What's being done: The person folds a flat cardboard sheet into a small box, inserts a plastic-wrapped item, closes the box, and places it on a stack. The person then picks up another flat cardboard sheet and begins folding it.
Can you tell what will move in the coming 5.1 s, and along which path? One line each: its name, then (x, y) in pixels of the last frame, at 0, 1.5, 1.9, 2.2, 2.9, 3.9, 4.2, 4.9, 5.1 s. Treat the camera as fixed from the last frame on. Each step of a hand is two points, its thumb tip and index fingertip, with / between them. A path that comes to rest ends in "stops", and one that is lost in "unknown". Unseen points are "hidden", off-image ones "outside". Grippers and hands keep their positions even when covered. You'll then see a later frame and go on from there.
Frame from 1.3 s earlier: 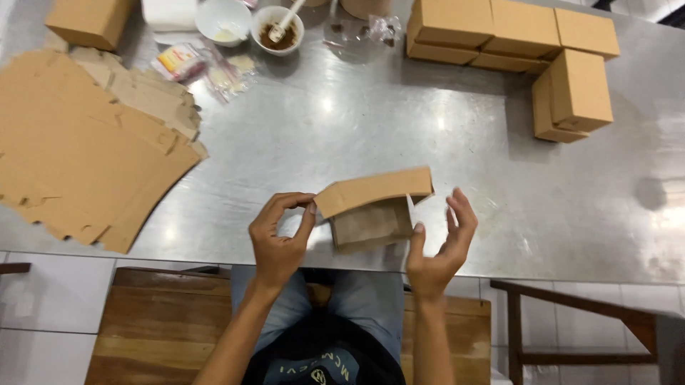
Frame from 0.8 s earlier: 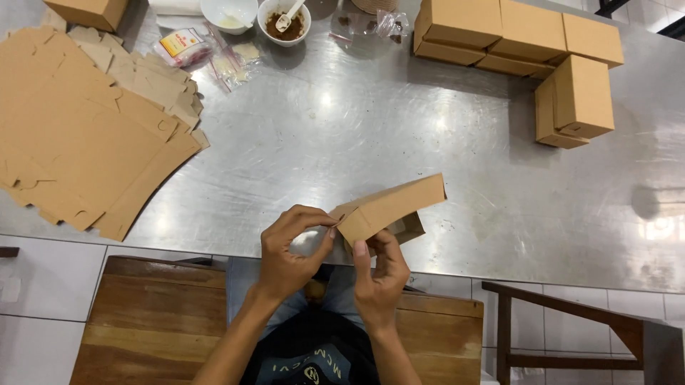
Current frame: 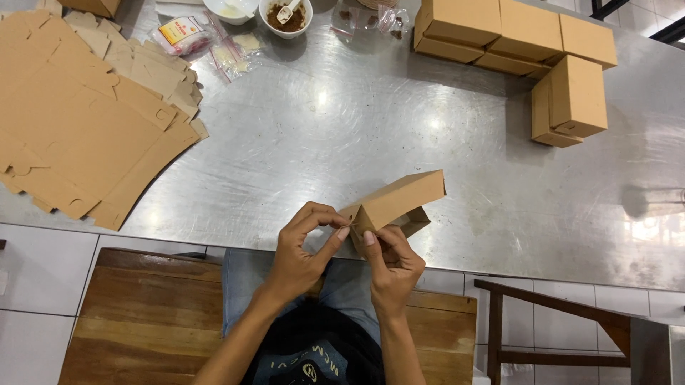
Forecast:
small brown cardboard box: (390, 211) (388, 220) (389, 219) (388, 219) (363, 206) (315, 173) (315, 169) (312, 179) (310, 181)
clear sachet of white powder: hidden hidden hidden hidden hidden hidden (217, 72) (248, 104) (292, 155)
left hand: (345, 230)/(349, 224) (345, 228)/(342, 217) (345, 230)/(344, 219) (342, 215)/(339, 208) (328, 182)/(321, 176) (242, 85)/(235, 72) (215, 71)/(226, 69) (241, 93)/(239, 84) (281, 150)/(292, 139)
right hand: (367, 234)/(366, 234) (357, 244)/(348, 230) (367, 245)/(351, 231) (365, 244)/(350, 229) (330, 263)/(319, 261) (288, 236)/(276, 230) (287, 234)/(276, 227) (299, 240)/(291, 234) (304, 243)/(301, 236)

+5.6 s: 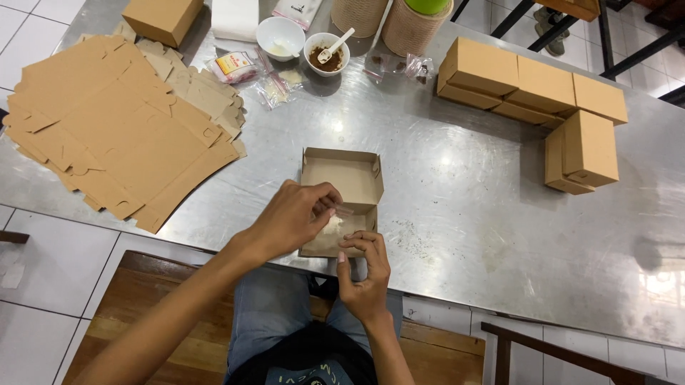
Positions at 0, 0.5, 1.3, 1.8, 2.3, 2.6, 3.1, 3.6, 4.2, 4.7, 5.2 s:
clear sachet of white powder: (335, 220) (331, 227) (325, 238) (325, 225) stops
clear sachet of brown powder: hidden hidden hidden (423, 63) (423, 63) (427, 66) (425, 124) (422, 222) (356, 238) stops
left hand: (335, 212)/(340, 207) (322, 214)/(329, 214) (339, 250)/(328, 231) (324, 252)/(315, 235) (327, 242)/(316, 228) (329, 241)/(317, 226) (328, 243)/(318, 225) (329, 253)/(321, 228) (329, 253)/(324, 227) (331, 253)/(326, 228) (326, 250)/(318, 206)
right hand: (343, 252)/(341, 246) (350, 247)/(346, 242) (349, 245)/(343, 240) (352, 250)/(346, 237) (411, 129)/(405, 123) (412, 98)/(417, 81) (414, 130)/(417, 130) (411, 227)/(411, 231) (397, 230)/(391, 221) (356, 240)/(352, 239) (407, 194)/(412, 188)

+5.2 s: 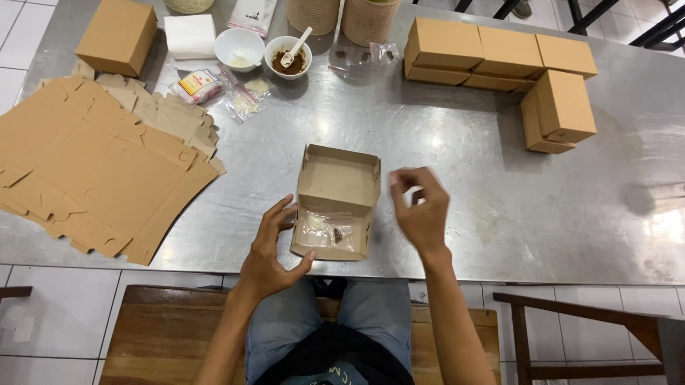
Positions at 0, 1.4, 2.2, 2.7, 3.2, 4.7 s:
small brown cardboard box: (336, 203) (351, 209) (341, 213) (339, 212) (349, 206) (457, 172)
left hand: (316, 252)/(300, 210) (351, 271)/(309, 220) (353, 262)/(331, 204) (357, 256)/(328, 204) (349, 232)/(320, 178) (302, 198)/(309, 194)
right hand: (386, 183)/(390, 177) (380, 237)/(400, 199) (367, 255)/(373, 221) (360, 253)/(367, 224) (397, 234)/(372, 205) (441, 202)/(463, 181)

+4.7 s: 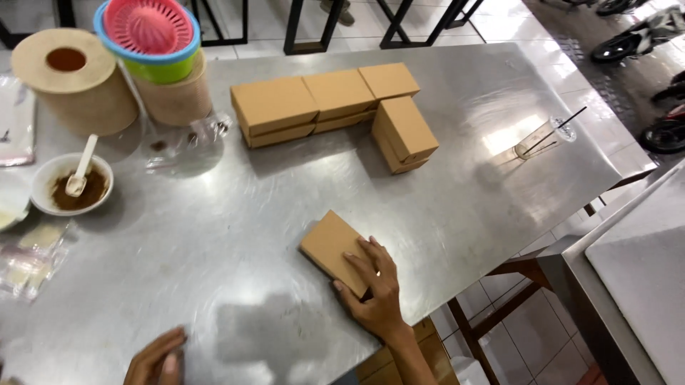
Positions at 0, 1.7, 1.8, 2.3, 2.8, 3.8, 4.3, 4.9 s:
small brown cardboard box: (337, 251) (374, 149) stops
flat die-cut cardboard sheet: outside outside outside outside outside outside (227, 364) (171, 329)
left hand: (171, 357)/(182, 341) (169, 347)/(192, 336) (155, 350)/(177, 338) outside outside unknown
right hand: (336, 282)/(347, 254) (323, 222)/(325, 200) (268, 276)/(264, 252) outside/(154, 382) outside (245, 376)/(224, 343) (267, 373)/(279, 371) unknown

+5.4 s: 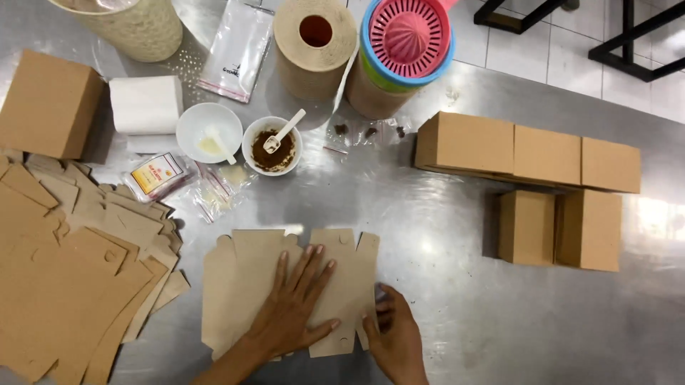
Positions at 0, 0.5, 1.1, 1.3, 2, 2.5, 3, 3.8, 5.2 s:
flat die-cut cardboard sheet: (291, 294) (288, 300) (275, 279) (277, 275) (269, 310) (269, 312) (266, 301) stops
left hand: (343, 322)/(337, 265) (342, 327)/(338, 278) (318, 298)/(328, 272) (336, 317)/(339, 280) (331, 345)/(335, 296) (332, 342)/(336, 298) (334, 338)/(335, 292) (329, 335)/(344, 288) (328, 345)/(342, 290)
right hand: (367, 314)/(384, 288) (366, 319)/(365, 305) (346, 319)/(340, 302) (345, 312)/(341, 301) (340, 347)/(364, 293) (342, 315)/(359, 253) (348, 274)/(363, 241) (326, 349)/(339, 271) (341, 307)/(357, 253)

